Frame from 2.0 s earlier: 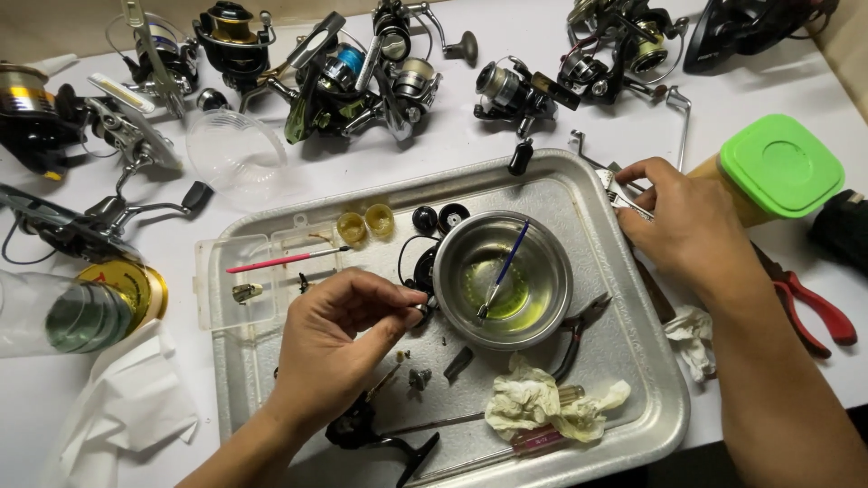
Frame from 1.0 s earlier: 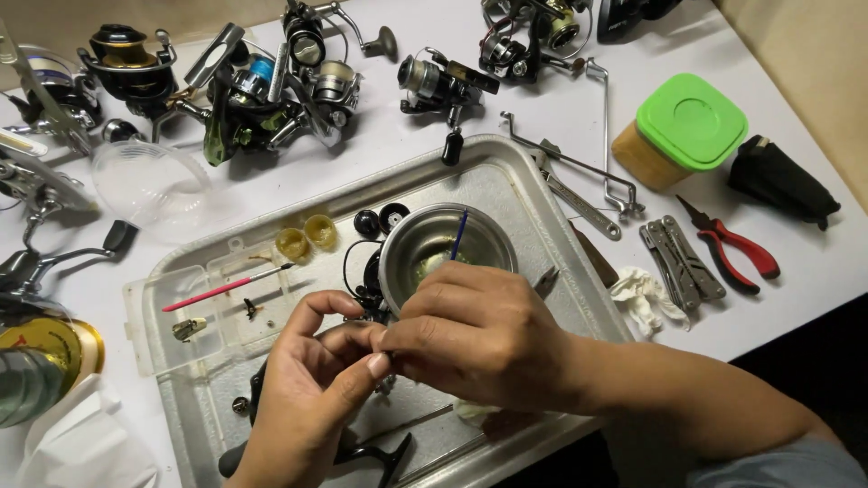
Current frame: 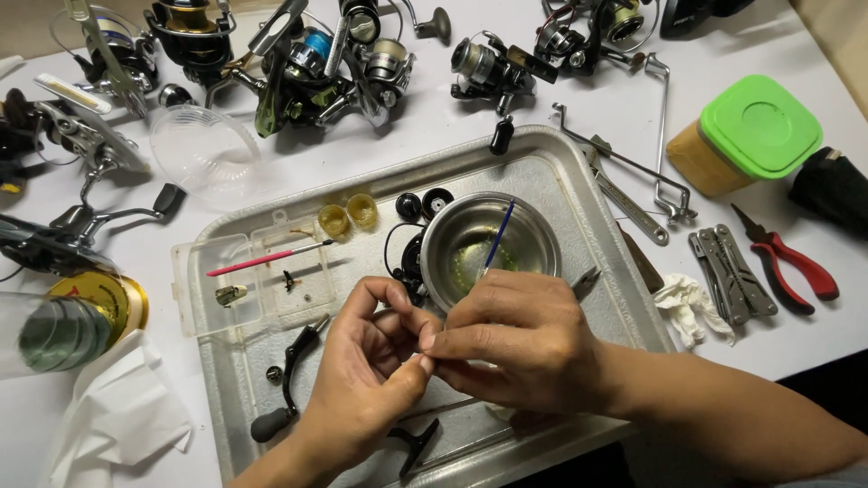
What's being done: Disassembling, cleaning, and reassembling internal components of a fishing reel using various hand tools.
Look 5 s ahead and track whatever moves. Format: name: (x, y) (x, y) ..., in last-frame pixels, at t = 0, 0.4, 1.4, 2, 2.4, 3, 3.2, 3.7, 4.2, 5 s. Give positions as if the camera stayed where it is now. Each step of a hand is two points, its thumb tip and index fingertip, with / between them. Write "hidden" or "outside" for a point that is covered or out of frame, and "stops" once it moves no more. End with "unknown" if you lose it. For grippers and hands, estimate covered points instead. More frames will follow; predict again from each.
black fishing reel body with shaft: (400, 436) (400, 436) (400, 436) (400, 436) (400, 436) (353, 417) (363, 403) (399, 311) (384, 308) (403, 323)
small metal bearing: (425, 351) (427, 352) (454, 334) (493, 266) (485, 260) (488, 268) (480, 280) (481, 268) (468, 289) (444, 307)
left hand: (430, 355)/(404, 320) (432, 358)/(403, 319) (412, 335)/(395, 322) (332, 297)/(337, 281) (381, 399)/(342, 359) (372, 424)/(347, 394) (377, 416)/(364, 371) (421, 308)/(419, 271) (412, 327)/(392, 273) (436, 353)/(413, 291)
right hand: (426, 361)/(428, 344) (428, 360)/(430, 345) (452, 344)/(455, 324) (491, 269)/(504, 261) (486, 271)/(506, 255) (485, 274)/(490, 251) (481, 293)/(485, 263) (487, 284)/(479, 259) (475, 305)/(472, 277) (450, 322)/(455, 305)

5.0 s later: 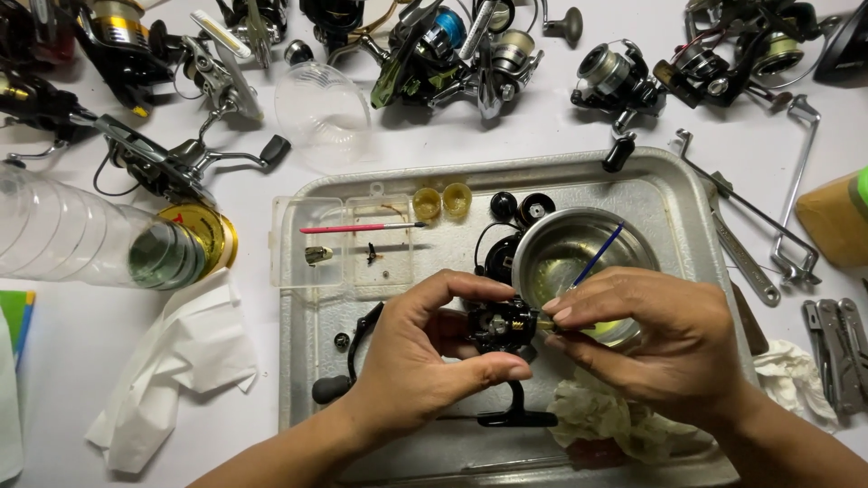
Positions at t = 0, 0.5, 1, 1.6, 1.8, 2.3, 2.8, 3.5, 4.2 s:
black fishing reel body with shaft: (502, 331) (504, 329) (508, 336) (511, 336) (512, 336) (513, 334) (505, 344) (501, 365) (512, 348)
left hand: (529, 370)/(512, 299) (525, 372)/(505, 300) (531, 376)/(511, 309) (530, 370)/(514, 306) (528, 365)/(514, 308) (523, 357)/(515, 309) (510, 362)/(513, 320) (510, 381)/(506, 343) (503, 359)/(511, 322)
right hand: (547, 341)/(561, 326) (552, 342)/(565, 326) (545, 349)/(560, 327) (538, 350)/(547, 329) (540, 349)/(542, 326) (539, 344)/(536, 320) (540, 360)/(537, 346) (520, 373)/(517, 355) (534, 371)/(527, 335)

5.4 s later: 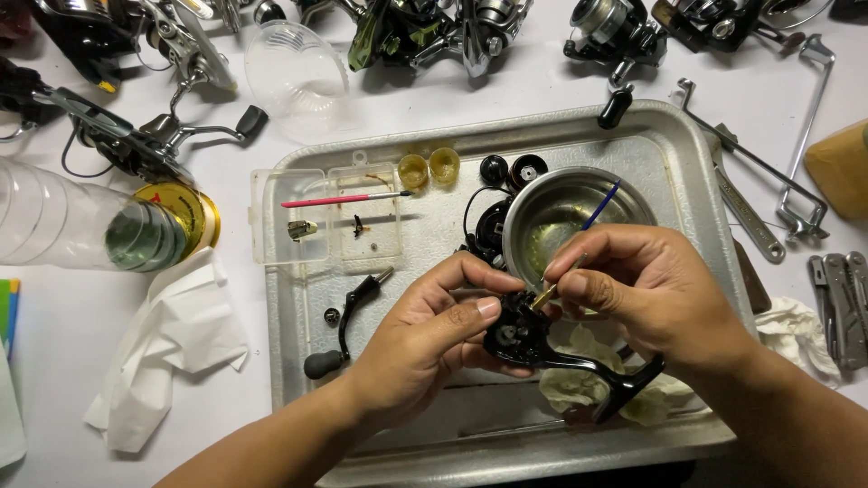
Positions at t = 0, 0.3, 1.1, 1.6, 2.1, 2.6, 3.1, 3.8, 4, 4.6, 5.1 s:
black fishing reel body with shaft: (522, 339) (524, 339) (502, 273) (504, 280) (506, 284) (510, 299) (484, 263) (420, 192) (433, 202) (439, 232) (412, 230)
left hand: (497, 305)/(509, 295) (498, 308)/(510, 296) (476, 283)/(475, 254) (473, 278)/(476, 245) (469, 273)/(470, 244) (486, 294)/(500, 264) (447, 263)/(461, 228) (373, 192)/(381, 178) (392, 196)/(395, 187) (392, 217)/(402, 209) (366, 235)/(368, 213)
right hand: (563, 285)/(551, 276) (564, 287)/(552, 277) (575, 246)/(564, 207) (581, 248)/(584, 199) (582, 245)/(594, 201) (590, 264)/(605, 209) (675, 210)/(633, 188) (660, 221)/(637, 222) (680, 259)/(648, 248) (649, 200)/(654, 220) (678, 185)/(667, 191)

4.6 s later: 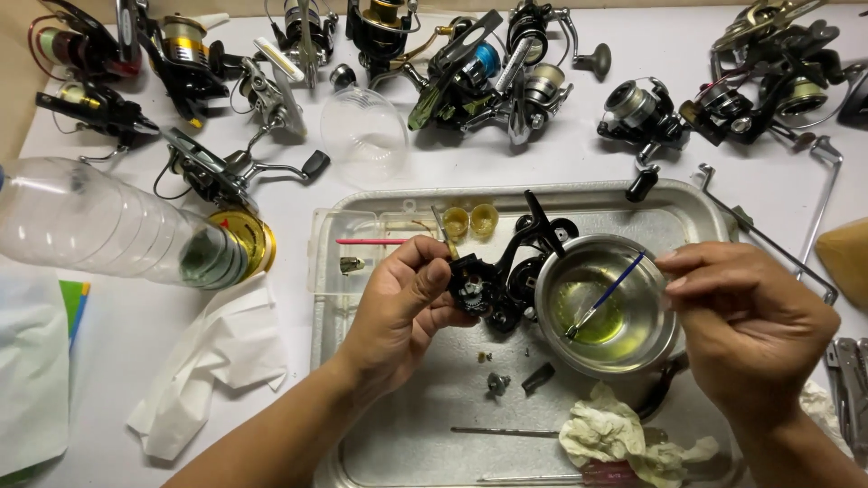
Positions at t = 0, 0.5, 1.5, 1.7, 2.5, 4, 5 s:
black fishing reel body with shaft: (480, 282) (459, 279) (434, 271) (435, 269) (396, 225) (391, 239) (393, 243)
crumpled stained tissue: (617, 438) (617, 438) (617, 438) (617, 438) (617, 438) (751, 442) (700, 449)
left hand: (443, 266)/(447, 257) (423, 281)/(419, 259) (390, 263)/(393, 250) (392, 260)/(398, 247) (351, 229)/(366, 217) (344, 233)/(361, 223) (344, 241)/(365, 227)
right hand: (671, 272)/(675, 291) (698, 263)/(686, 266) (651, 285)/(669, 278) (649, 288)/(670, 281) (647, 287)/(674, 284) (779, 445)/(733, 445) (705, 459)/(692, 437)

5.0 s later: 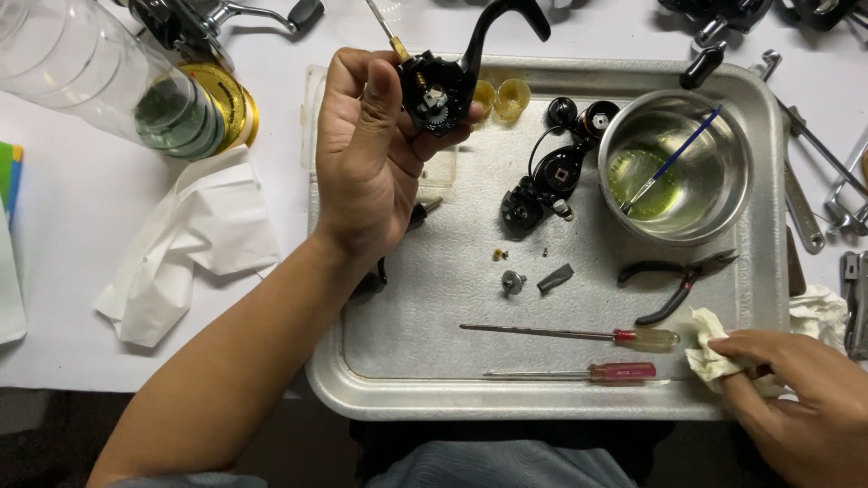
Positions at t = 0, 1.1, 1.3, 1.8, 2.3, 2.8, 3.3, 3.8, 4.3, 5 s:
black fishing reel body with shaft: (438, 91) (471, 99) (476, 98) (461, 96) (377, 31) (347, 19) (355, 23) (371, 28) (396, 42) (419, 64)
black reel rotor with bail wire: (556, 171) (556, 171) (556, 171) (556, 171) (556, 171) (554, 198) (636, 184) (631, 184) (561, 177) (554, 169)
left hand: (380, 73)/(399, 71) (434, 109)/(429, 71) (436, 112)/(431, 71) (422, 96)/(419, 62) (334, 43)/(326, 8) (294, 16)/outside (303, 26)/outside (314, 25)/(320, 5) (370, 62)/(349, 22) (416, 95)/(375, 40)
right hand: (725, 361)/(716, 341) (710, 357)/(705, 347) (708, 363)/(711, 350) (719, 334)/(742, 314) (545, 237)/(534, 120) (542, 245)/(533, 165) (680, 201)/(622, 104) (670, 212)/(630, 109) (588, 210)/(517, 158) (529, 194)/(523, 151)

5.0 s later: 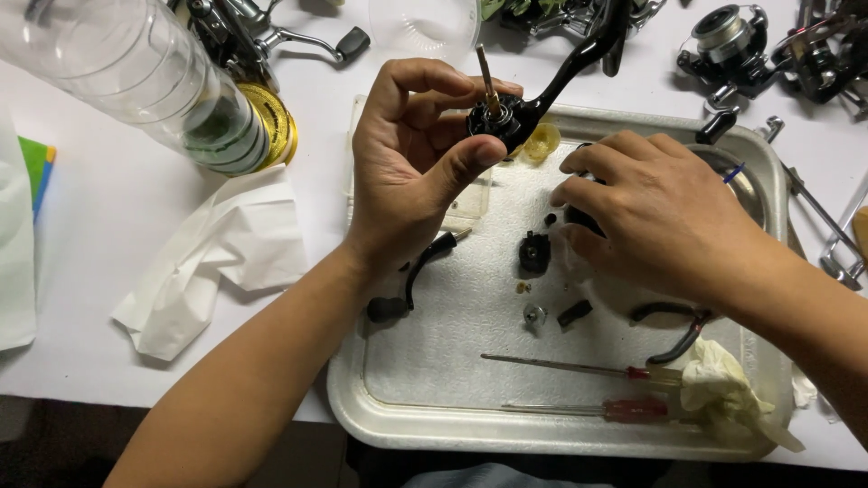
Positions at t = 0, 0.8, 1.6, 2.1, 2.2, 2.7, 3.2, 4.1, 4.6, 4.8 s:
black fishing reel body with shaft: (505, 119) (509, 124) (579, 208) (609, 304) (609, 320) (610, 352) (613, 357) (632, 348) (612, 305) (611, 304)
black reel rotor with bail wire: (583, 211) hidden (629, 207) stops
small black bushing: (551, 218) (550, 218) (672, 348) (717, 354) (719, 353) (708, 354) (678, 365) (638, 346) hidden hidden
left hand: (501, 148)/(462, 94) (499, 139)/(462, 92) (566, 196)/(549, 158) (598, 309)/(597, 256) (604, 331)/(597, 276) (617, 372)/(606, 316) (623, 377)/(609, 318) (633, 372)/(627, 315) (615, 290)/(613, 261) (612, 287)/(611, 262)
right hand: (562, 235)/(558, 194) (554, 224)/(565, 201) (684, 361)/(665, 337) (710, 368)/(719, 348) (709, 364)/(720, 345) (698, 370)/(709, 344) (666, 375)/(674, 356) (636, 367)/(641, 335) (680, 339)/(682, 300) (675, 339)/(677, 300)

